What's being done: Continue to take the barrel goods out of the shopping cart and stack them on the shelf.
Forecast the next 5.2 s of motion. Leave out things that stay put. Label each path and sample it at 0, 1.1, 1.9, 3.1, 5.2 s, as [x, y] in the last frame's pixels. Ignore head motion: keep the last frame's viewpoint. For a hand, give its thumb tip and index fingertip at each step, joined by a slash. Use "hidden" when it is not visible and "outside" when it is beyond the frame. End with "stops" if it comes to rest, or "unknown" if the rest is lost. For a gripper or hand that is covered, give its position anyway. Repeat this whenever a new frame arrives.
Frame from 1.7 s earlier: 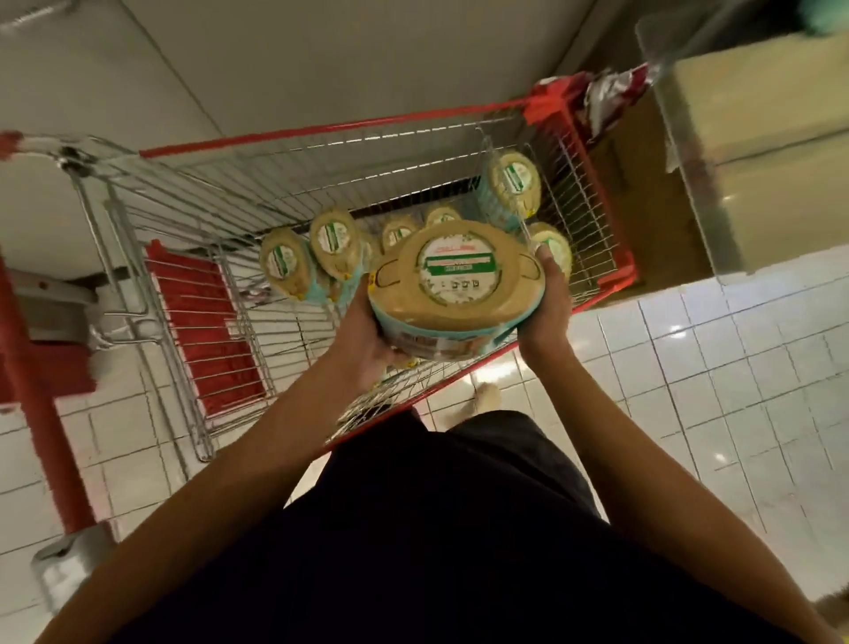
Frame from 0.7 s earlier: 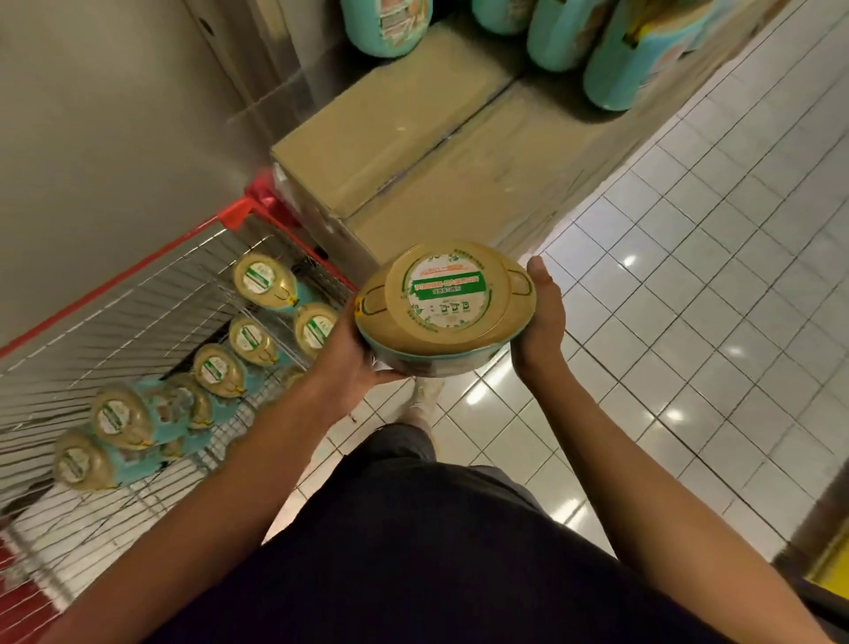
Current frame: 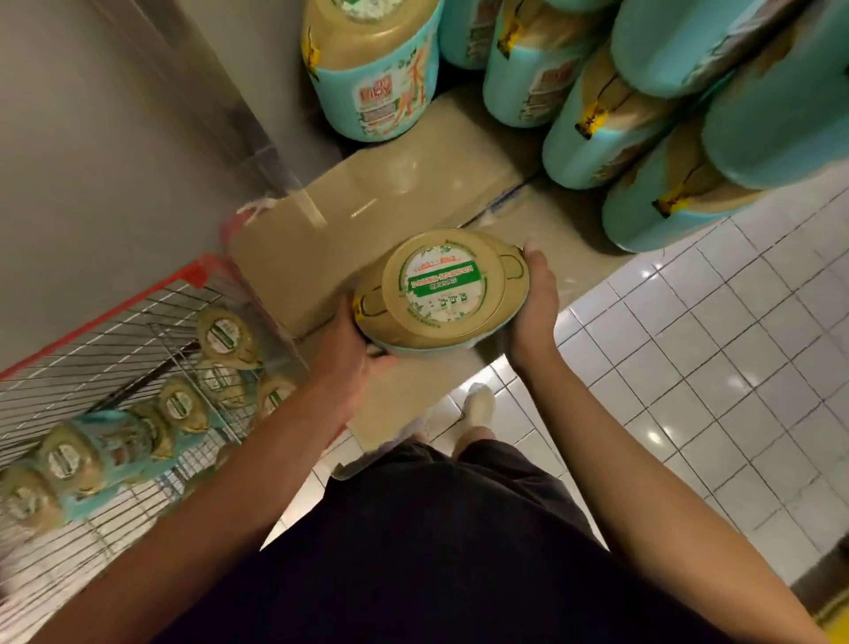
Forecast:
teal detergent barrel with gold lid: [440, 292] [436, 164] [430, 119] stops
teal detergent barrel with gold lid: [93, 454] [93, 454] [93, 454] [93, 454] [110, 497]
left hand: [359, 295]/[375, 291] [370, 199]/[392, 196] [351, 189]/[369, 193] outside [71, 536]/[90, 513]
right hand: [524, 244]/[494, 274] [473, 221]/[486, 176] [477, 184]/[488, 145] outside [70, 465]/[70, 474]

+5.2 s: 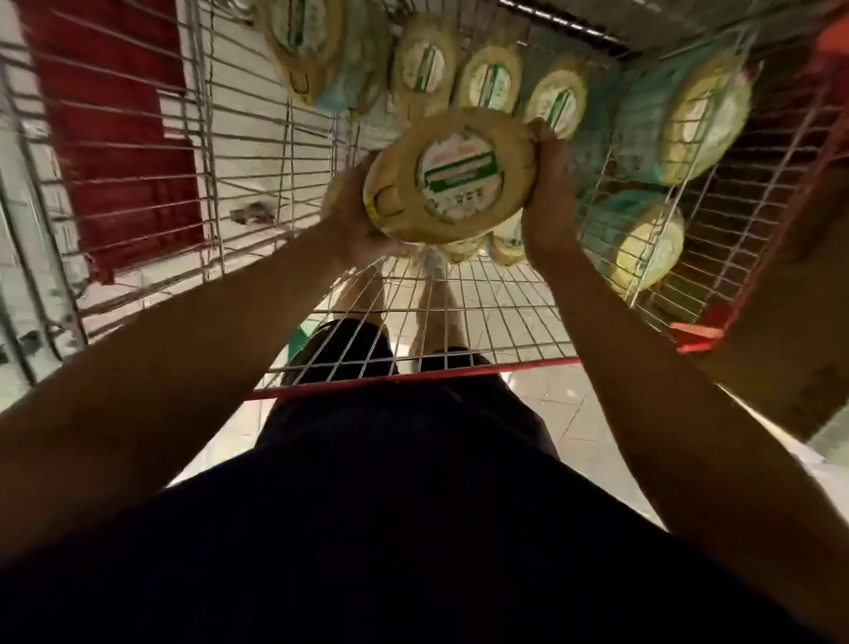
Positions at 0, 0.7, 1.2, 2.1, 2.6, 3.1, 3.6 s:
teal detergent barrel with gold lid: [451, 177] [746, 413] outside outside outside outside outside
left hand: [393, 180]/[415, 169] [764, 384]/[734, 362] outside outside outside outside outside/[817, 633]
right hand: [539, 135]/[506, 132] outside outside outside outside outside outside

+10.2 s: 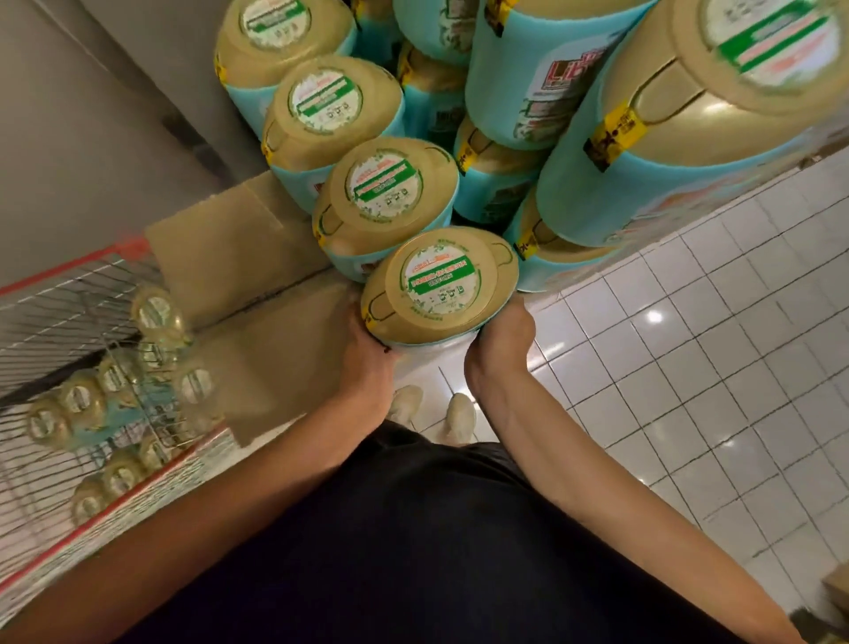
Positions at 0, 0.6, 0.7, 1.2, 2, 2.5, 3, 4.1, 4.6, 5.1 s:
teal detergent barrel with gold lid: [212, 421] [212, 421] [212, 421] [212, 421] [212, 421] [212, 421] [212, 421] [211, 427] [151, 430] [66, 435]
left hand: [390, 320]/[381, 299] [361, 321]/[389, 313] [355, 349]/[374, 345] outside outside outside outside [186, 449]/[202, 446] unknown
right hand: [486, 297]/[483, 292] [497, 338]/[492, 310] [470, 369]/[464, 348] [283, 522]/[262, 536] [35, 633]/outside outside outside [183, 405]/[201, 397] unknown

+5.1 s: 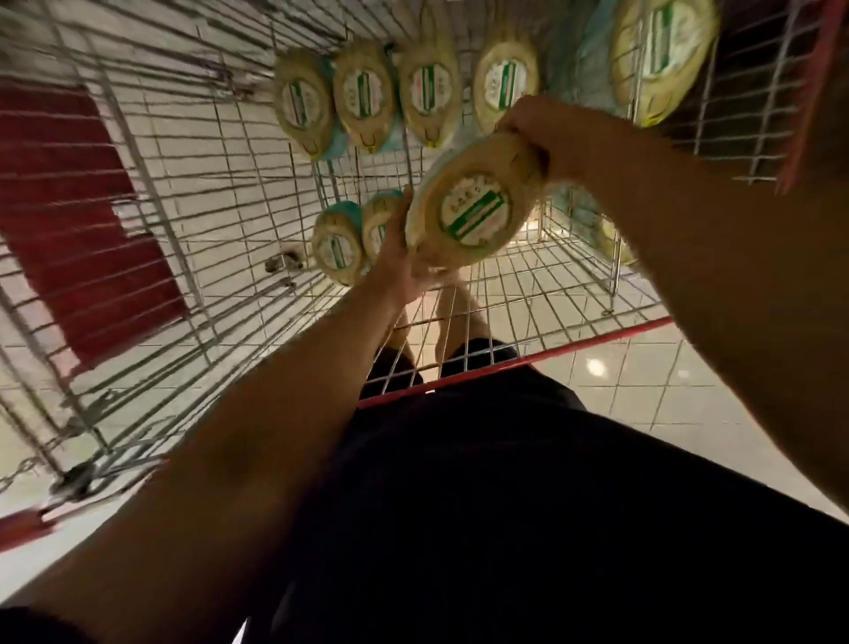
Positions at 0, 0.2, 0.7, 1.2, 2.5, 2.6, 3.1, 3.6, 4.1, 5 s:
teal detergent barrel with gold lid: [475, 202] [439, 203] [440, 243] [535, 341] outside outside outside outside hidden hidden
left hand: [408, 200]/[458, 209] [372, 188]/[423, 196] [324, 233]/[415, 247] [382, 332]/[461, 336] outside outside outside unknown
right hand: [508, 116]/[501, 121] [502, 152]/[481, 168] [605, 178]/[539, 213] [776, 404]/[674, 432] outside outside outside unknown

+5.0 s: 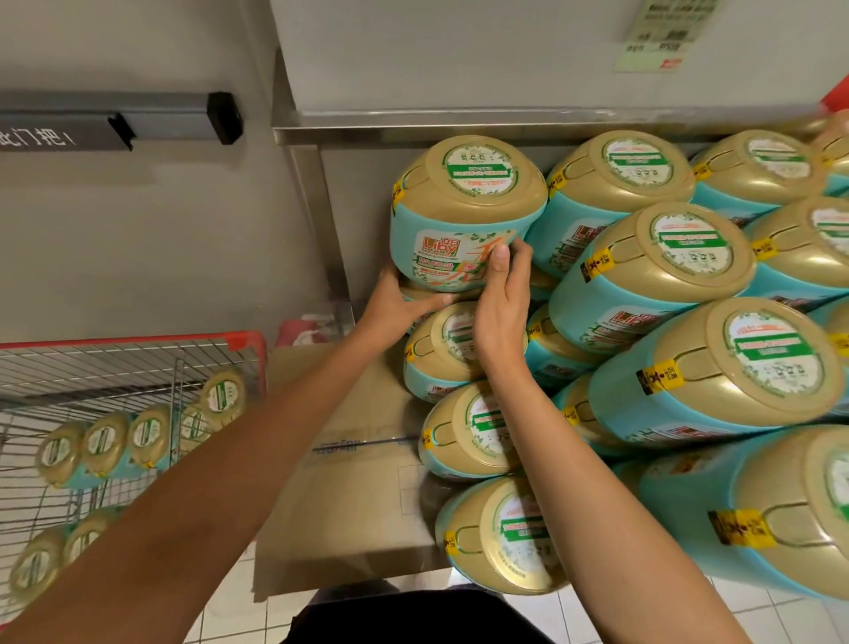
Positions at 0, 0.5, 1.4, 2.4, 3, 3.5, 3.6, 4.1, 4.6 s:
left hand: [455, 300]/[412, 262] [449, 301]/[428, 259] [456, 297]/[419, 261] [339, 417]/[353, 406] [280, 629]/[312, 589] outside outside outside outside
right hand: [500, 250]/[494, 246] [418, 275]/[493, 238] [447, 287]/[503, 240] [483, 447]/[493, 416] outside outside outside outside outside

